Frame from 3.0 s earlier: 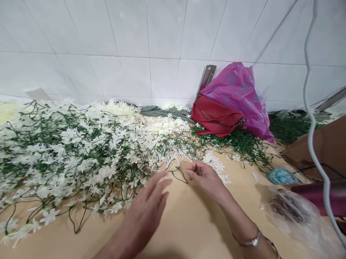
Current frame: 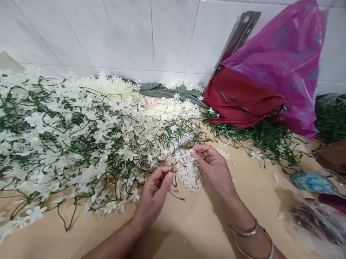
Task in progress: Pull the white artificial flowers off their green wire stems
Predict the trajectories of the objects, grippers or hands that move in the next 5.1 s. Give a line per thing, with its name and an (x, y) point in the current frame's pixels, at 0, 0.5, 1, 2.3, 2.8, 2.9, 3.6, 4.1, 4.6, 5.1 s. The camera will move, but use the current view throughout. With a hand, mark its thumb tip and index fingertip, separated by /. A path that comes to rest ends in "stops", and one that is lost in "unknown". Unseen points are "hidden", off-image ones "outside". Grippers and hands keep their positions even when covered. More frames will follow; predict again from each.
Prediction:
green wire stem: (173, 186) (167, 174) (168, 174) (173, 176) (172, 173) (173, 173) (172, 172) (174, 176) (173, 175) (173, 171)
white artificial flower: (191, 153) (175, 168) (175, 169) (176, 162) (176, 164) (178, 165) (180, 164) (178, 163) (177, 161) (193, 156)
left hand: (172, 172)/(175, 173) (174, 171)/(170, 166) (172, 169)/(172, 170) (174, 161)/(172, 165) (177, 165)/(176, 168) (178, 165)/(176, 168) (177, 168)/(175, 166) (180, 164)/(178, 169) (176, 164)/(176, 165) (174, 164)/(173, 156)
right hand: (190, 153)/(194, 151) (177, 169)/(179, 165) (179, 169)/(179, 169) (182, 164)/(181, 167) (180, 165)/(178, 168) (180, 165)/(180, 164) (185, 162)/(188, 165) (182, 164)/(184, 166) (181, 164)/(182, 165) (192, 155)/(193, 159)

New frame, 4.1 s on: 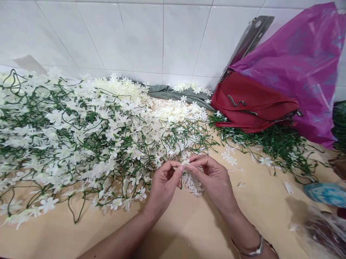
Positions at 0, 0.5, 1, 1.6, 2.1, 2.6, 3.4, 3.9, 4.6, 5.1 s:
white artificial flower: (185, 164) (184, 163) (200, 158) (191, 167) (192, 167) (189, 168) (186, 169) (192, 168) (188, 171) (188, 172)
left hand: (186, 166)/(184, 170) (183, 165)/(183, 166) (181, 165)/(180, 157) (184, 167)/(184, 170) (183, 167)/(183, 172) (184, 168)/(183, 174) (185, 172)/(184, 179) (183, 169)/(184, 175) stops
right hand: (188, 165)/(191, 168) (188, 166)/(189, 166) (198, 157)/(200, 161) (192, 166)/(191, 170) (191, 165)/(189, 168) (187, 167)/(187, 170) (188, 167)/(190, 173) (192, 168)/(193, 171) (188, 170)/(190, 173) (187, 170)/(191, 173)

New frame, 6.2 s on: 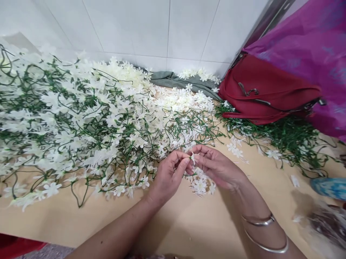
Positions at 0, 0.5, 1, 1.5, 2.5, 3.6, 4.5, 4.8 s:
green wire stem: (187, 161) (188, 161) (186, 162) (179, 172) (178, 159) (176, 166) stops
white artificial flower: (193, 158) (194, 158) (193, 158) (189, 158) (183, 157) (176, 150) hidden hidden
white artificial flower: hidden hidden hidden hidden hidden (191, 149) (186, 154) (187, 153)
left hand: (187, 158)/(189, 163) (188, 158)/(189, 164) (189, 158)/(188, 164) (178, 158)/(182, 167) (183, 158)/(185, 155) (181, 152)/(176, 153) (185, 157)/(183, 154) (186, 159)/(186, 156)
right hand: (193, 156)/(192, 153) (194, 157)/(196, 160) (192, 157)/(194, 160) (233, 148)/(234, 148) (188, 157)/(186, 161) (198, 150)/(201, 155) (189, 158)/(190, 161) (187, 157)/(189, 161)

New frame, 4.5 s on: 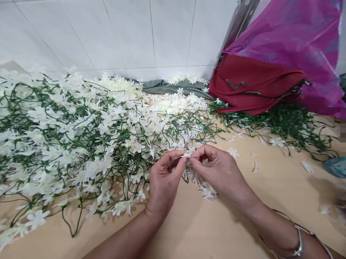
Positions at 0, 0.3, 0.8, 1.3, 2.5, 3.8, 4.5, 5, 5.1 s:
left hand: (187, 158)/(185, 154) (189, 159)/(188, 156) (188, 159)/(188, 156) (184, 153)/(181, 150) (186, 159)/(186, 157) (188, 160)/(188, 160) (187, 161)/(189, 159) (187, 162)/(186, 161) (187, 161)/(183, 159)
right hand: (192, 158)/(193, 162) (189, 157)/(193, 162) (190, 153)/(192, 155) (192, 150)/(195, 150) (191, 153)/(194, 154) (188, 156)/(192, 157) (188, 158)/(192, 159) (186, 158)/(190, 162) (188, 158)/(191, 163)

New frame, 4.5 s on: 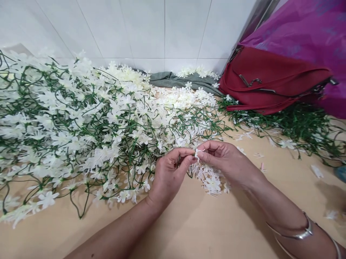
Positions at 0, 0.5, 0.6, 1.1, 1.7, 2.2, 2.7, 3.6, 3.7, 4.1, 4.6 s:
green wire stem: (187, 163) (188, 162) (187, 162) (188, 164) (190, 158) (190, 155) (198, 155) (191, 161) (191, 162) (190, 164) (189, 165)
white artificial flower: (197, 153) (197, 154) (198, 154) (197, 157) (202, 150) (201, 153) (209, 152) (202, 153) (201, 153) (198, 154) (197, 155)
left hand: (194, 156)/(195, 154) (193, 157)/(192, 156) (194, 156)/(189, 153) (193, 161)/(191, 163) (194, 157)/(193, 150) (193, 156)/(193, 149) (196, 159)/(208, 148) (192, 155)/(196, 157) (193, 157)/(196, 158) (191, 155)/(193, 162) (191, 157)/(192, 163)
right hand: (195, 153)/(198, 155) (194, 153)/(197, 157) (195, 153)/(198, 158) (194, 156)/(198, 161) (202, 148)/(203, 150) (200, 150)/(203, 152) (209, 150)/(211, 153) (201, 152)/(201, 154) (200, 152)/(201, 154) (195, 153)/(198, 156) (194, 152)/(197, 157)

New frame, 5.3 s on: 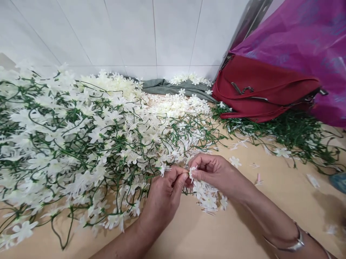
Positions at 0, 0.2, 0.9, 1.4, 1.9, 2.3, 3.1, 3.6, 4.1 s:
green wire stem: (186, 181) (186, 182) (187, 178) (185, 184) (185, 180) (182, 169) hidden hidden hidden
green wire stem: hidden hidden hidden hidden hidden hidden hidden (206, 191) (181, 202)
white artificial flower: (163, 169) (163, 169) (161, 165) (160, 166) (161, 165) (187, 162) hidden hidden hidden
white artificial flower: (192, 173) (191, 173) (194, 169) (191, 173) (190, 171) (200, 183) hidden hidden hidden
white artificial flower: (235, 163) (235, 163) (235, 163) (235, 163) (235, 163) (235, 163) (235, 163) (221, 182) (201, 184)
left hand: (184, 175)/(188, 180) (183, 174)/(187, 181) (186, 172)/(187, 176) (185, 174)/(185, 177) (184, 173)/(185, 178) (183, 170)/(179, 166) (206, 218)/(215, 220) (210, 195)/(219, 185) (193, 180)/(191, 185)
right hand: (189, 172)/(194, 175) (188, 172)/(193, 175) (192, 168)/(189, 165) (188, 173)/(193, 175) (187, 169)/(192, 173) (217, 145)/(218, 148) (245, 152)/(241, 149) (230, 187)/(229, 191) (210, 194)/(213, 194)

